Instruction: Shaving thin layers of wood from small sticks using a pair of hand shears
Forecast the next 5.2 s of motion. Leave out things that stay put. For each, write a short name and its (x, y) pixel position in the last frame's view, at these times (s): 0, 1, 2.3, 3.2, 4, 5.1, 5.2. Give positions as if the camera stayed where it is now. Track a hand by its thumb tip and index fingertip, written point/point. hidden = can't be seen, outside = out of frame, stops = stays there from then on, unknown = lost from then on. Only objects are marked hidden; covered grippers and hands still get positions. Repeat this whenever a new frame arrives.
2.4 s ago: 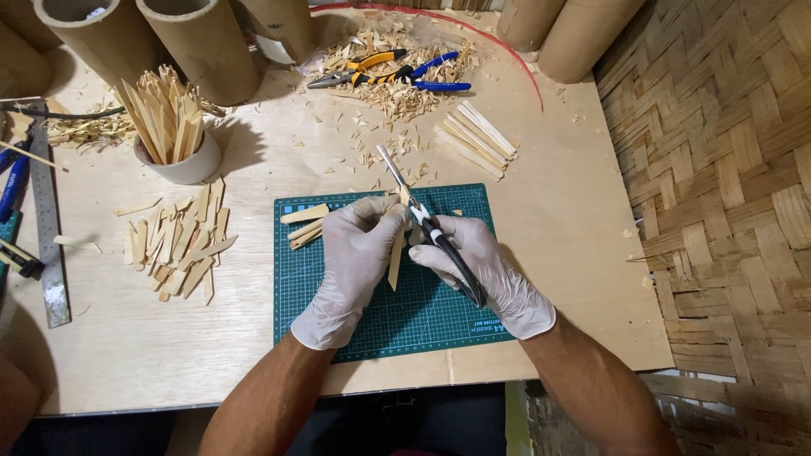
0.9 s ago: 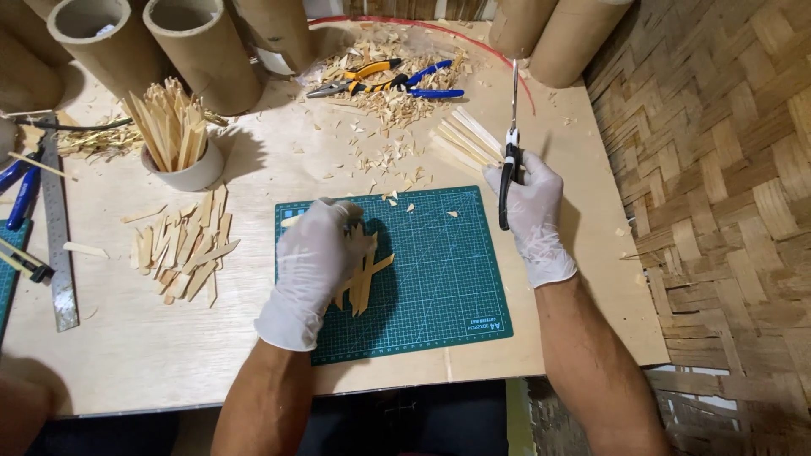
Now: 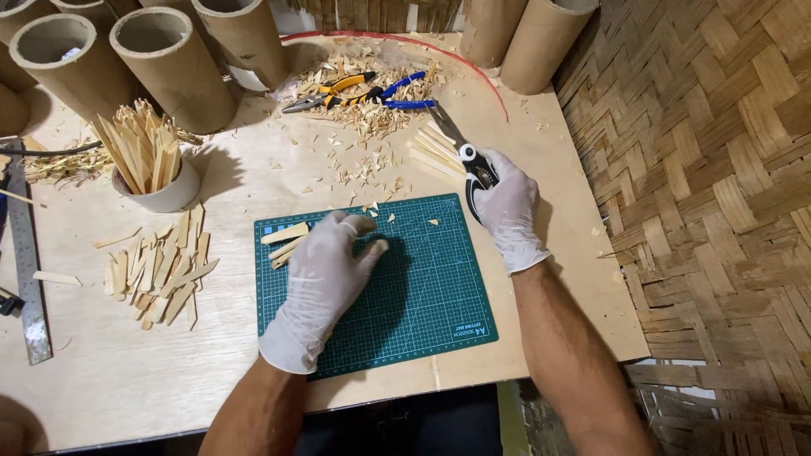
black and white hand shears: (470, 158) (416, 196) (394, 228) (400, 236) (393, 230) (431, 195) (416, 207)
flat wooden craft stick: hidden (369, 203) (365, 234) (371, 246) (375, 245) (379, 251) (368, 241)
left hand: (382, 246)/(374, 228) (357, 196)/(349, 177) (372, 211)/(361, 196) (381, 221)/(378, 210) (384, 216)/(377, 204) (394, 223)/(393, 223) (377, 213)/(375, 216)
right hand: (470, 176)/(478, 153) (388, 235)/(399, 216) (388, 266)/(383, 245) (384, 266)/(387, 252) (377, 263)/(380, 253) (406, 221)/(411, 200) (401, 237)/(400, 218)

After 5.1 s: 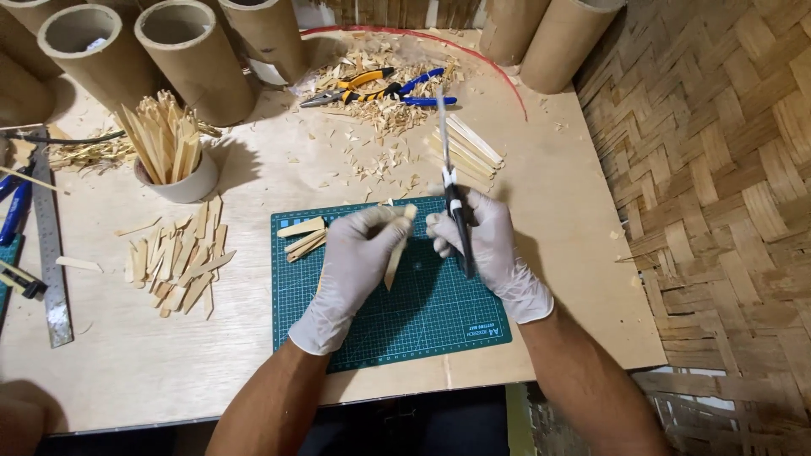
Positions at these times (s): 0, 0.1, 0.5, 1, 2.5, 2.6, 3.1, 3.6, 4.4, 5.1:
black and white hand shears: (452, 193) (437, 204) (411, 230) (411, 232) (413, 237) (414, 238) (414, 240) (416, 238) (410, 238) (519, 147)
flat wooden craft stick: (398, 247) (388, 237) (374, 229) (374, 232) (384, 243) (384, 244) (385, 248) (392, 252) (392, 256) (359, 283)
left hand: (414, 219)/(413, 219) (398, 209)/(395, 212) (381, 193)/(381, 198) (385, 195)/(383, 201) (385, 210)/(394, 219) (386, 212)/(394, 220) (387, 210)/(398, 222) (395, 215)/(405, 226) (397, 217)/(407, 225) (375, 241)/(366, 228)
right hand: (427, 218)/(431, 197) (420, 234)/(420, 214) (403, 268)/(399, 244) (403, 269)/(397, 244) (402, 268)/(398, 255) (403, 270)/(399, 259) (404, 270)/(400, 260) (402, 266)/(402, 258) (397, 267)/(406, 265) (506, 162)/(516, 140)

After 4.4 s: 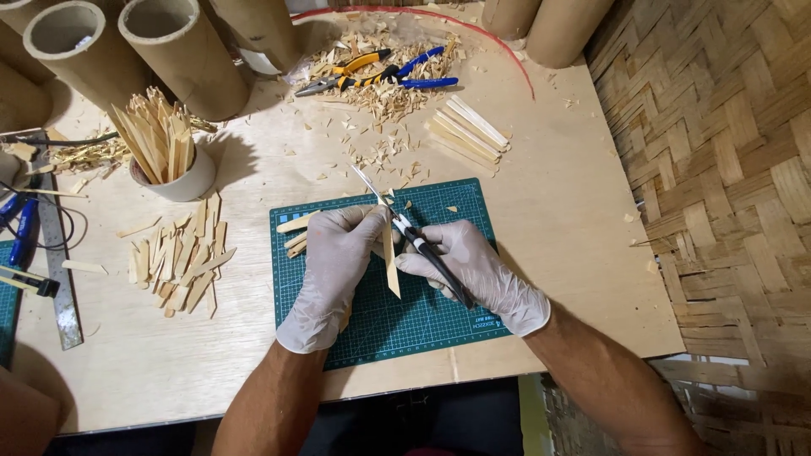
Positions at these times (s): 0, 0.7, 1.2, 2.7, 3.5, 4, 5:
black and white hand shears: (408, 232) (523, 129) (499, 138) (434, 199) (438, 214) (435, 220) (436, 224)
flat wooden craft stick: (389, 251) (358, 279) hidden hidden hidden hidden hidden
flat wooden craft stick: hidden hidden hidden (392, 209) (403, 214) (401, 222) (410, 239)
left hand: (393, 211)/(404, 218) (372, 236)/(363, 222) (404, 215)/(397, 204) (390, 186)/(392, 171) (403, 194)/(402, 173) (398, 187)/(405, 185) (412, 200)/(422, 197)
right hand: (394, 262)/(405, 259) (509, 146)/(520, 122) (497, 152)/(507, 126) (420, 235)/(418, 213) (429, 254)/(425, 229) (424, 256)/(423, 231) (422, 257)/(423, 246)

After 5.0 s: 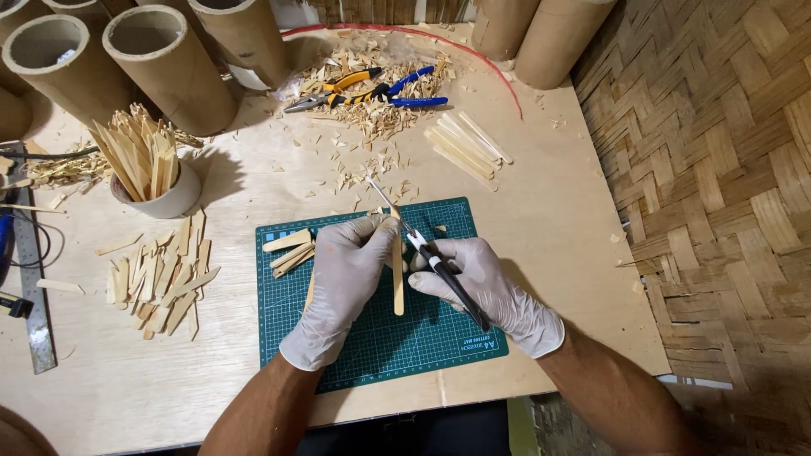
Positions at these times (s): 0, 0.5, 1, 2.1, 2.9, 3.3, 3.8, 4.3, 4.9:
black and white hand shears: (423, 247) (421, 248) (434, 221) (452, 213) (418, 239) (416, 240) (418, 240) stops
flat wooden craft stick: (397, 262) (398, 265) (386, 231) (396, 248) (380, 236) (382, 239) (383, 242) (388, 247) (398, 256)
left hand: (399, 224)/(409, 220) (397, 226)/(408, 227) (363, 195)/(370, 196) (401, 229)/(404, 227) (383, 211)/(383, 199) (385, 210)/(384, 201) (385, 214)/(385, 204) (392, 220)/(395, 213) (405, 226)/(410, 225)
right hand: (409, 281)/(411, 269) (406, 278)/(413, 268) (405, 260)/(413, 216) (428, 242)/(428, 221) (406, 275)/(403, 255) (402, 275)/(400, 255) (404, 274)/(403, 255) (408, 278)/(407, 260) (408, 272)/(413, 262)

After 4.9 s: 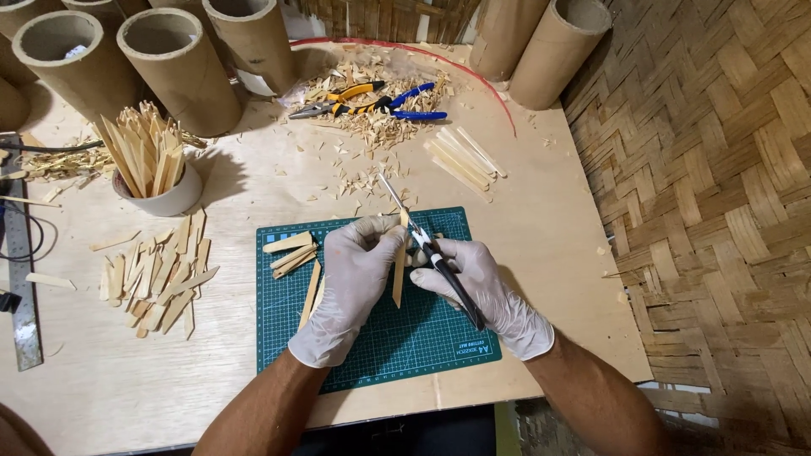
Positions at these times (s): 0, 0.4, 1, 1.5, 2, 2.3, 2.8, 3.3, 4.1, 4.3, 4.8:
black and white hand shears: (426, 244) (420, 243) (419, 242) (491, 175) (487, 174) (498, 165) (496, 160) (474, 191) (423, 244) stops
flat wooden craft stick: (400, 258) (399, 259) (399, 261) (362, 262) (356, 292) hidden hidden hidden hidden hidden hidden
flat wooden craft stick: hidden hidden hidden hidden hidden hidden (466, 156) (431, 186) (390, 245) stops
left hand: (409, 229)/(413, 229) (407, 232)/(411, 230) (402, 231)/(403, 224) (376, 234)/(381, 232) (377, 239)/(374, 227) (454, 284)/(452, 261) (409, 225)/(393, 233) (408, 197)/(399, 172) (398, 224)/(393, 214) stops
right hand: (409, 275)/(414, 266) (405, 273)/(406, 263) (403, 273)/(411, 270) (486, 195)/(495, 171) (488, 187)/(495, 167) (495, 179)/(503, 160) (489, 178)/(498, 155) (445, 223)/(452, 198) (417, 284)/(410, 258) (416, 283)/(409, 260) (414, 285)/(408, 265)

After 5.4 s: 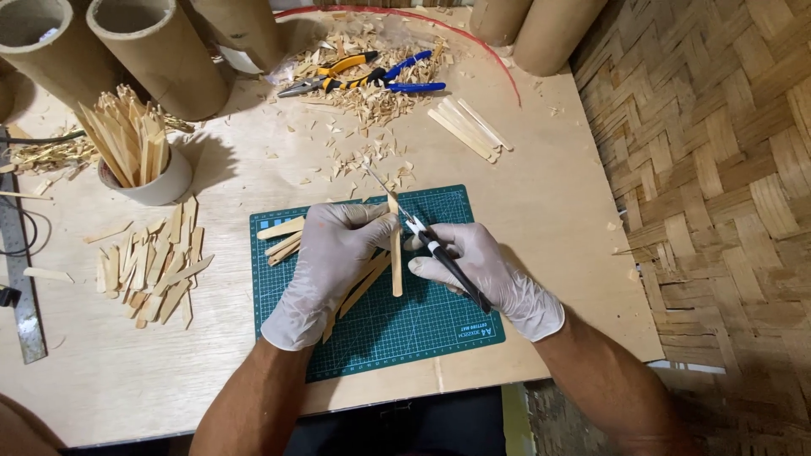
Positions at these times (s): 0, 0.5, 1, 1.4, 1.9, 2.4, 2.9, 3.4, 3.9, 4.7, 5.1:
black and white hand shears: (421, 233) (422, 237) (418, 236) (418, 235) (420, 237) (412, 221) (419, 222) (420, 228) (422, 213) (511, 162) (456, 191)
flat wooden craft stick: (395, 246) (396, 250) (394, 253) (394, 254) (395, 252) (392, 240) (392, 239) (396, 248) (399, 236) (442, 216) (402, 238)
left hand: (406, 219)/(404, 208) (409, 223)/(402, 212) (405, 226)/(400, 219) (405, 223)/(400, 219) (405, 221)/(404, 220) (403, 210)/(400, 208) (404, 208)/(403, 201) (406, 218)/(404, 208) (406, 212)/(406, 211) (429, 261)/(427, 239) (413, 214)/(417, 213)
right hand: (412, 267)/(409, 252) (413, 271)/(408, 256) (403, 268)/(408, 260) (413, 268)/(411, 262) (410, 267)/(413, 262) (404, 257)/(401, 237) (407, 251)/(407, 237) (406, 258)/(410, 248) (404, 245)/(405, 222) (471, 193)/(486, 155) (432, 224)/(434, 194)

